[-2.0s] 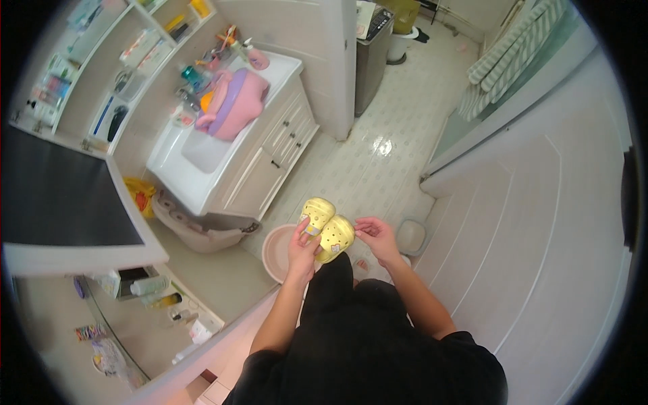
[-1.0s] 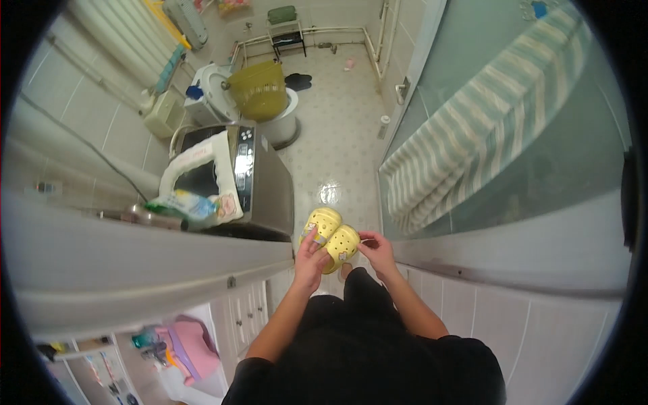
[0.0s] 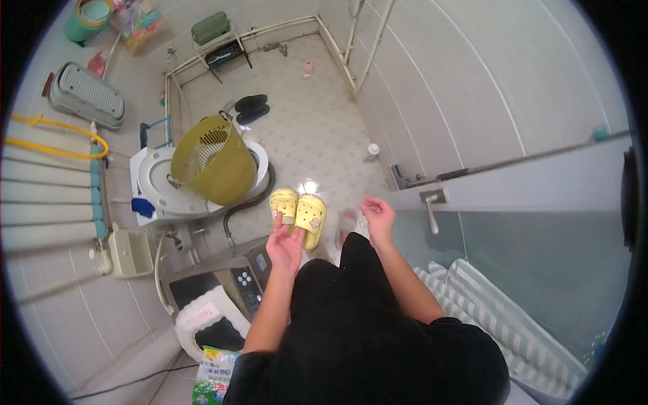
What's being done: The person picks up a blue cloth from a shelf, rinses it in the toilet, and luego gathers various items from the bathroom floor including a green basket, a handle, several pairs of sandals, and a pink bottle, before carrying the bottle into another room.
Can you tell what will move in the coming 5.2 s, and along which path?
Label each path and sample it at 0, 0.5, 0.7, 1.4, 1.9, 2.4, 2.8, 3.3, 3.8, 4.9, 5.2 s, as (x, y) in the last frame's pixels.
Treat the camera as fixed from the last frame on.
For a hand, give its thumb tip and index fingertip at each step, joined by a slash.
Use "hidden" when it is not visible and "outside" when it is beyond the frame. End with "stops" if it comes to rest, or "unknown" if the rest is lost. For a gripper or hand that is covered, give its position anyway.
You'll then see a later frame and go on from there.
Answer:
yellow child's clog: (283, 208) (264, 124) (257, 99) (231, 63) (224, 45) (228, 55) (238, 71) (246, 98) (250, 125) (250, 93) (248, 95)
yellow child's clog: (310, 220) (291, 131) (282, 101) (249, 56) (242, 44) (238, 45) (241, 68) (256, 95) (265, 106) (273, 100) (275, 95)
left hand: (281, 230)/(282, 212) (264, 141)/(264, 134) (256, 112)/(257, 107) (232, 70)/(234, 70) (228, 45)/(229, 47) (234, 51)/(234, 55) (241, 71)/(243, 71) (247, 101)/(249, 102) (250, 129)/(251, 131) (248, 96)/(243, 100) (251, 97)/(245, 99)
right hand: (362, 207)/(365, 200) (354, 126)/(356, 117) (334, 98)/(333, 88) (261, 59)/(259, 65) (247, 45)/(251, 47) (242, 45)/(244, 47) (247, 66)/(250, 69) (270, 82)/(272, 85) (265, 110)/(273, 103) (269, 105)/(275, 95) (276, 97)/(274, 89)

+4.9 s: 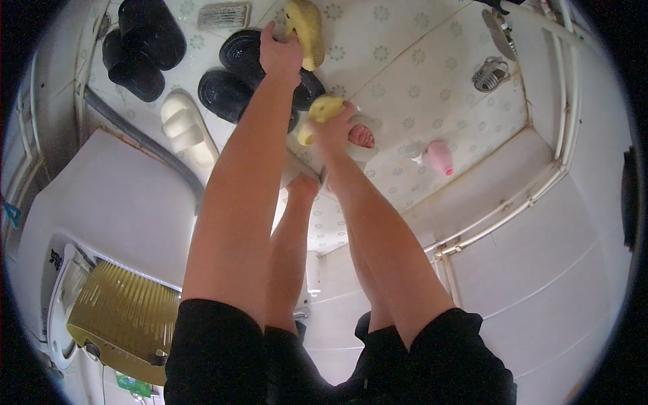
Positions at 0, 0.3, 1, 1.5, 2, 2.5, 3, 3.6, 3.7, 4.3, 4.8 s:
yellow child's clog: (321, 115) (336, 121) (351, 36) (338, 44) stops
small gray-brown child's sandal: (491, 74) (491, 74) (491, 74) (491, 74) (487, 68) (361, 115) (325, 115) (339, 105) (341, 95) (342, 93) (335, 93)
small gray-brown child's sandal: (499, 33) (499, 33) (499, 33) (499, 33) (499, 33) (499, 33) (482, 21) (474, 29) (474, 26) (446, 30) (352, 138)
left hand: (290, 34)/(271, 22) (295, 44)/(277, 27) (297, 53)/(285, 25) (323, 101)/(303, 68) (369, 143)/(365, 127) (373, 126)/(368, 121) (335, 136)/(318, 125) (343, 128)/(332, 104) (344, 123)/(338, 97) (344, 123)/(335, 91) (336, 138)/(326, 129)
right hand: (301, 120)/(342, 102) (334, 120)/(359, 97) (352, 41)/(377, 17) (422, 80)/(439, 77) (472, 72)/(475, 69) (395, 143)/(384, 131) (473, 41)/(479, 33) (460, 50)/(466, 35) (463, 46)/(472, 29) (467, 46)/(463, 35) (383, 128)/(366, 128)

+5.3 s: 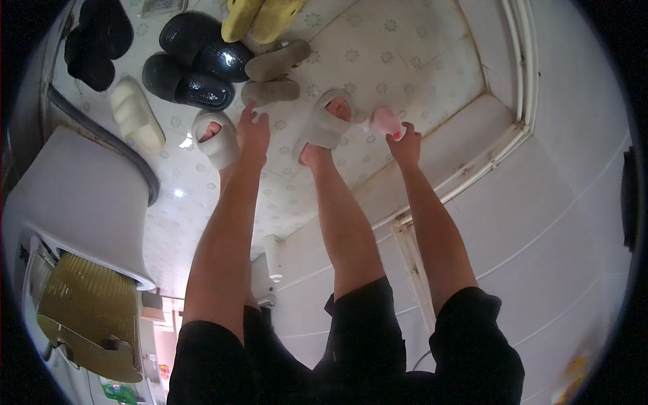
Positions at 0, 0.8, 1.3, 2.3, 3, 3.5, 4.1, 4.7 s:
pink bottle: (388, 123) (289, 116) (254, 95) (179, 121) (175, 109) (182, 152) (152, 164) (106, 252)
white pump cap: (364, 126) (361, 117) (359, 113) (354, 113) (308, 144) (353, 180) (210, 37) hidden
left hand: (262, 114)/(256, 105) (304, 132)/(286, 99) (267, 109)/(241, 90) (158, 121)/(187, 121) (144, 102)/(180, 103) (142, 142)/(187, 145) (121, 173)/(159, 166) (133, 289)/(76, 245)
right hand: (392, 136)/(405, 124) (341, 112)/(342, 107) (353, 112)/(366, 108) (356, 110)/(356, 104) (288, 178)/(289, 146) (272, 261)/(270, 220) (43, 81)/(63, 78) unknown

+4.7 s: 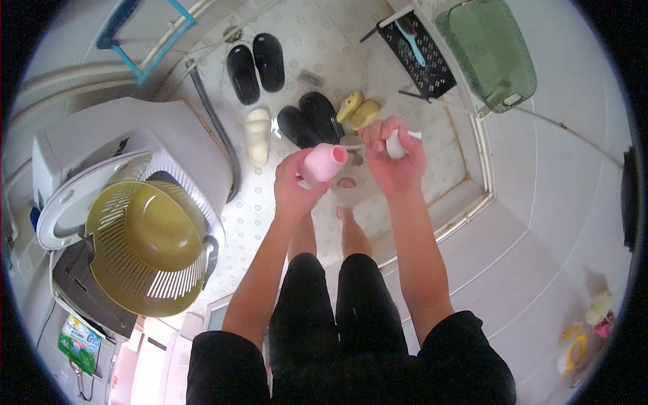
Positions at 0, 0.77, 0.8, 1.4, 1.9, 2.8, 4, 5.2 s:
pink bottle: (324, 163) (367, 393) outside outside outside outside outside (157, 392)
white pump cap: (399, 143) outside outside outside outside outside (180, 395) hidden
left hand: (329, 181)/(309, 152) (381, 402)/(360, 378) outside/(362, 395) outside outside outside/(255, 404) outside (161, 398)/(159, 401)
right hand: (403, 135)/(392, 141) outside outside outside/(487, 400) outside outside (178, 397)/(181, 391) (146, 381)/(148, 379)

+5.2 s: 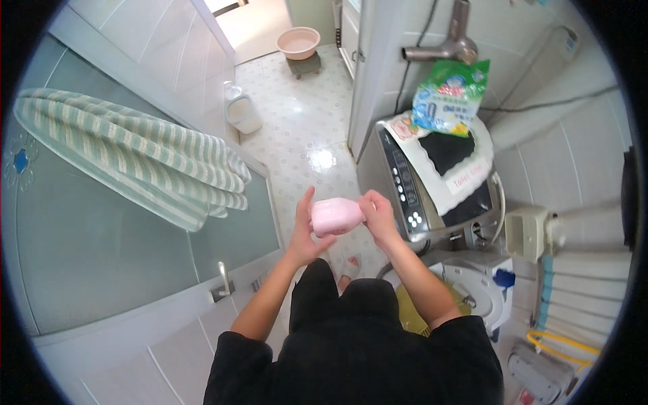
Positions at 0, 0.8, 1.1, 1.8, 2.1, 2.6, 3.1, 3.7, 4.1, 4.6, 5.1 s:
pink bottle: (336, 217) (278, 83) (283, 49) (280, 10) (280, 3) outside outside outside outside outside outside
white pump cap: hidden (298, 72) (301, 39) outside outside outside outside outside outside outside outside
left hand: (336, 234)/(313, 191) (257, 75)/(277, 81) (275, 45)/(283, 52) (278, 9)/(290, 17) (278, 3)/(286, 9) outside outside outside outside outside outside
right hand: (358, 201)/(357, 208) (292, 72)/(299, 68) (297, 37)/(300, 37) (284, 0)/outside outside outside outside outside outside outside outside

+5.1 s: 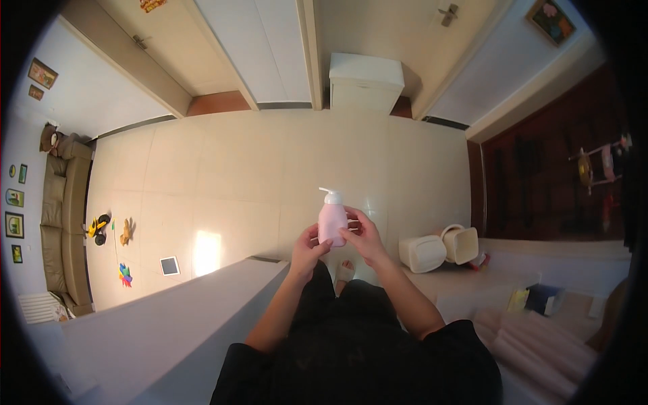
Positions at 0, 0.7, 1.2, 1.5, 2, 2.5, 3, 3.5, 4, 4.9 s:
pink bottle: (332, 225) (360, 91) (293, 65) (219, 106) (152, 179) (117, 253) (123, 326) (131, 369) (144, 404) outside
white pump cap: (332, 196) (366, 73) (280, 54) (213, 93) (139, 173) (108, 250) (116, 327) (127, 371) outside outside
left hand: (331, 241)/(325, 226) (356, 99)/(352, 95) (300, 68)/(289, 74) (231, 104)/(208, 113) (149, 186)/(158, 187) (116, 248)/(124, 260) (123, 327)/(131, 335) (130, 370)/(135, 369) outside outside
right hand: (341, 231)/(344, 210) (367, 91)/(372, 85) (303, 59)/(300, 55) (230, 101)/(226, 98) (150, 170)/(152, 172) (113, 242)/(113, 246) (117, 320)/(120, 324) (124, 364)/(127, 365) (140, 403)/(144, 404) outside

